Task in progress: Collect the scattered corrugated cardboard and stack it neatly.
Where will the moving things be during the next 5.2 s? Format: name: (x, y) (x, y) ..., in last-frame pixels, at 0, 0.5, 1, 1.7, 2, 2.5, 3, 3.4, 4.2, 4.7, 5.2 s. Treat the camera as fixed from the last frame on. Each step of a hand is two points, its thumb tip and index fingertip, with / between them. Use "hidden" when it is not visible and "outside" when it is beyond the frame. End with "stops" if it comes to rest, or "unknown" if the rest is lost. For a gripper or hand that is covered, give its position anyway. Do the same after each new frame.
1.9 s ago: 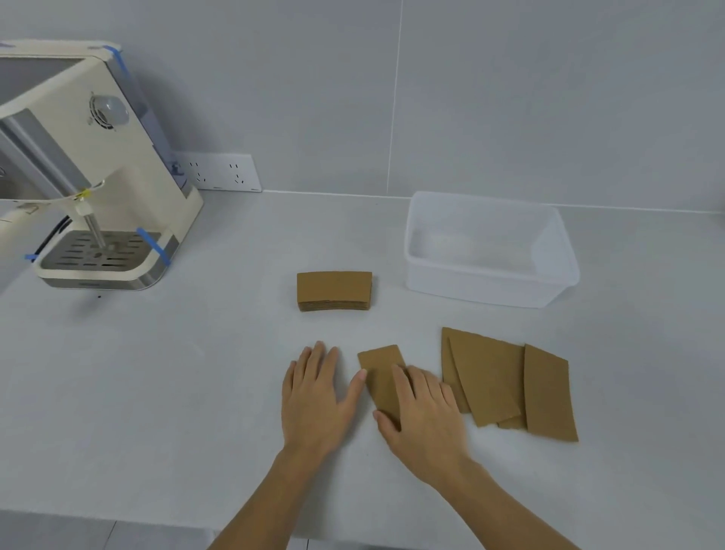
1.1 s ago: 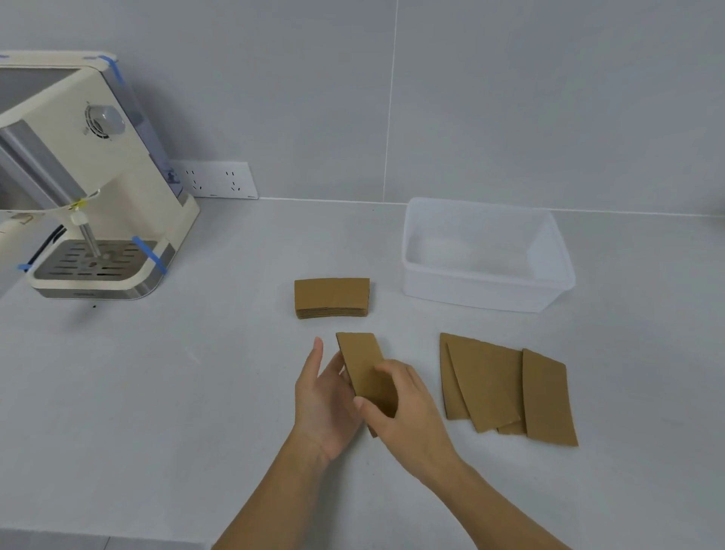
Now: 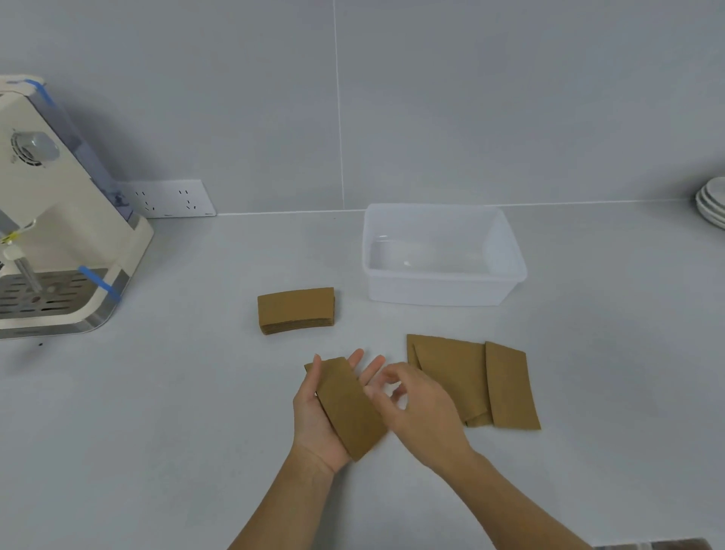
brown corrugated cardboard sleeve: (348, 407) (361, 408) (368, 413) (345, 420) (344, 416) (365, 414) (404, 411) (415, 408) (419, 405) (377, 409) (385, 414)
brown corrugated cardboard sleeve: (453, 374) (447, 370) (441, 371) (364, 386) (352, 402) (369, 403) hidden hidden hidden hidden hidden
brown corrugated cardboard sleeve: (511, 386) (511, 386) (511, 386) (511, 386) (511, 386) (511, 386) (511, 386) (509, 381) (472, 352) (388, 394) (391, 405)
left hand: (325, 351)/(371, 350) (340, 353)/(382, 353) (346, 357)/(387, 355) (328, 358)/(375, 355) (333, 361)/(371, 352) (370, 366)/(392, 362) (406, 362)/(423, 357) (416, 362)/(432, 357) (414, 354)/(436, 350) (369, 357)/(399, 348) (390, 370)/(405, 366)
right hand: (367, 384)/(373, 374) (426, 379)/(459, 350) (433, 380)/(452, 362) (355, 405)/(369, 376) (343, 421)/(353, 390) (363, 424)/(370, 391) (469, 375)/(472, 352) (482, 391)/(533, 356) (466, 378)/(480, 347) (394, 429)/(386, 386) (395, 440)/(386, 403)

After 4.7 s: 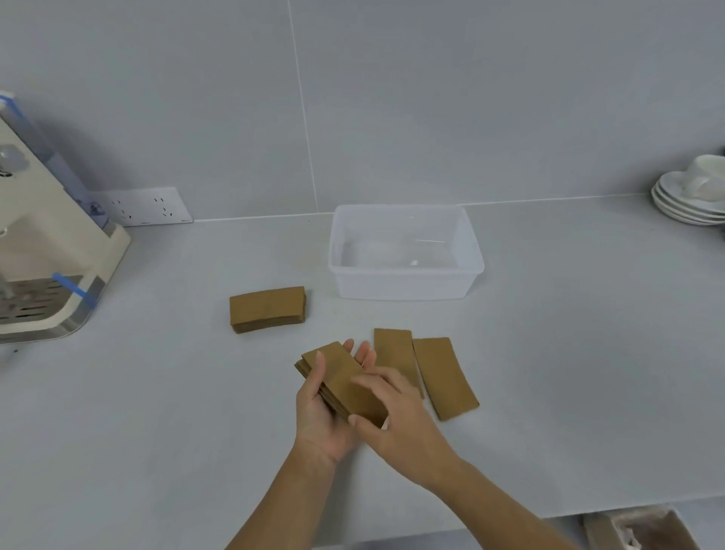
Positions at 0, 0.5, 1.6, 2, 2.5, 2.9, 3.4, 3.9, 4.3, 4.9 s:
brown corrugated cardboard sleeve: (336, 397) (344, 401) (355, 384) (334, 388) (327, 393) (325, 386) (308, 394) (310, 389) (303, 387) (277, 395)
brown corrugated cardboard sleeve: (445, 378) (445, 378) (447, 350) (356, 359) (335, 380) hidden hidden hidden hidden hidden
brown corrugated cardboard sleeve: (397, 356) (397, 356) (397, 356) (397, 356) (397, 356) (390, 359) (391, 362) (391, 357) (327, 346) (273, 387)
left hand: (327, 347)/(359, 339) (348, 359)/(364, 356) (352, 343)/(369, 339) (331, 341)/(365, 338) (323, 351)/(349, 342) (322, 349)/(334, 341) (305, 358)/(317, 348) (306, 351)/(321, 344) (291, 343)/(319, 341) (259, 358)/(293, 349)
right hand: (349, 413)/(345, 374) (351, 424)/(346, 392) (440, 369)/(461, 340) (356, 387)/(363, 342) (341, 406)/(337, 369) (373, 361)/(387, 350) (375, 381)/(411, 346) (390, 374)/(406, 352) (332, 370)/(341, 332) (285, 410)/(275, 374)

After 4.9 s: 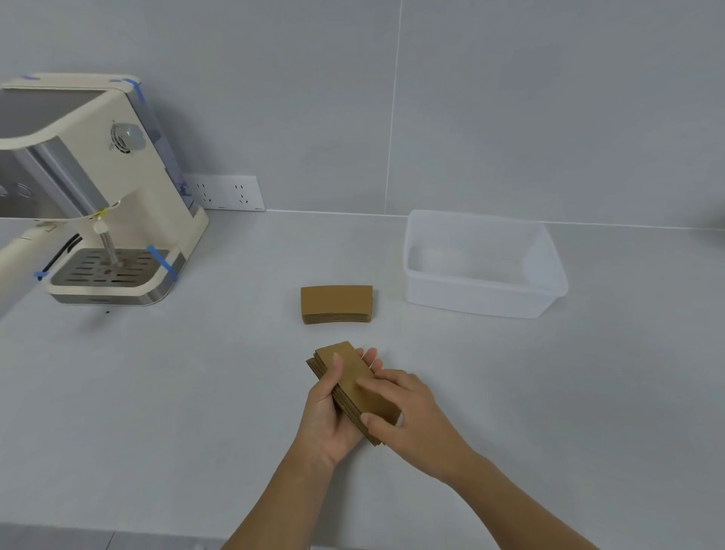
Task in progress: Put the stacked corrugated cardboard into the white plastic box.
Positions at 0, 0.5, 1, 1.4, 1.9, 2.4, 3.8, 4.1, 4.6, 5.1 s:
brown corrugated cardboard sleeve: (352, 391) (357, 407) (387, 425) (407, 386) (402, 334) (370, 330) hidden hidden hidden hidden
left hand: (339, 351)/(368, 348) (366, 376)/(381, 363) (414, 407)/(430, 399) (415, 356)/(437, 364) (374, 352)/(377, 340) (335, 337)/(342, 334) (315, 292)/(305, 294) (317, 294)/(302, 292) (317, 305)/(310, 297) (318, 315)/(304, 301)
right hand: (362, 408)/(352, 370) (376, 391)/(369, 384) (392, 381)/(375, 359) (419, 358)/(412, 338) (425, 319)/(426, 306) (391, 316)/(398, 311) (352, 289)/(363, 299) (350, 287)/(370, 294) (349, 302)/(356, 301) (352, 327)/(357, 303)

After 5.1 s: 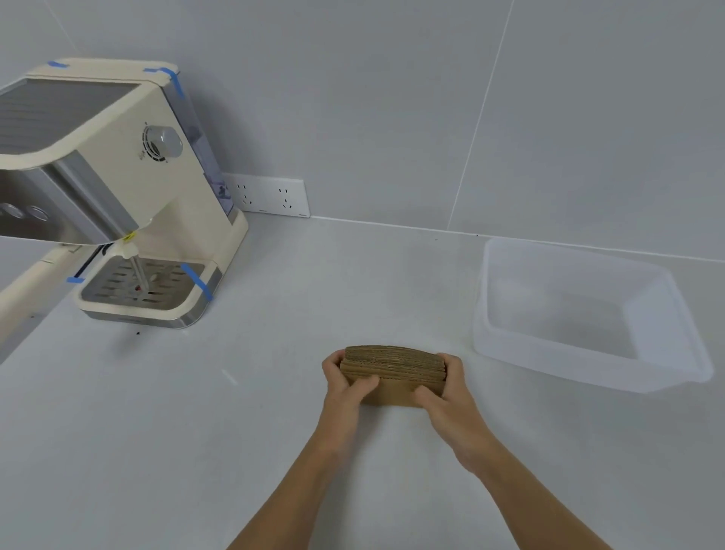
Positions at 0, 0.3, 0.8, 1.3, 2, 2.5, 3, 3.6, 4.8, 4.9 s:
stack of brown cardboard sleeves: (393, 374) (396, 386) (395, 409) (396, 420) (388, 426) (394, 426) (394, 424) (403, 411) (583, 280) (590, 276)
left hand: (373, 371)/(356, 349) (357, 346)/(361, 365) (361, 379)/(373, 383) (362, 379)/(376, 384) (378, 449)/(364, 397) (374, 442)/(363, 400) (364, 444)/(358, 402) (371, 429)/(367, 390) (551, 269)/(534, 235) (562, 264)/(543, 232)
right hand: (413, 389)/(420, 357) (424, 354)/(421, 363) (427, 371)/(418, 382) (438, 389)/(413, 395) (439, 389)/(419, 409) (406, 436)/(413, 396) (419, 450)/(426, 403) (429, 436)/(444, 391) (617, 291)/(660, 281) (627, 286)/(663, 277)

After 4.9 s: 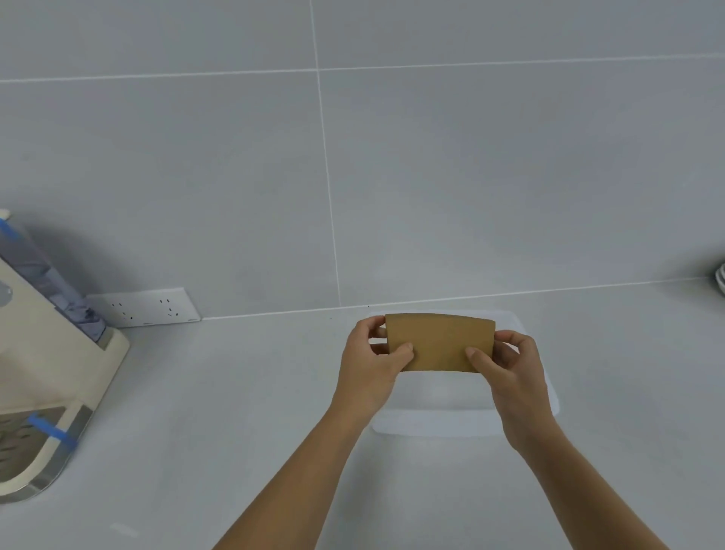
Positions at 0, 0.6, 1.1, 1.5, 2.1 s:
left hand: (409, 339)/(391, 311) (413, 348)/(410, 354) (412, 345)/(403, 351) (414, 347)/(407, 348) (411, 337)/(405, 334)
right hand: (466, 346)/(488, 334) (463, 349)/(464, 355) (463, 352)/(469, 350) (454, 351)/(461, 352) (466, 338)/(475, 332)

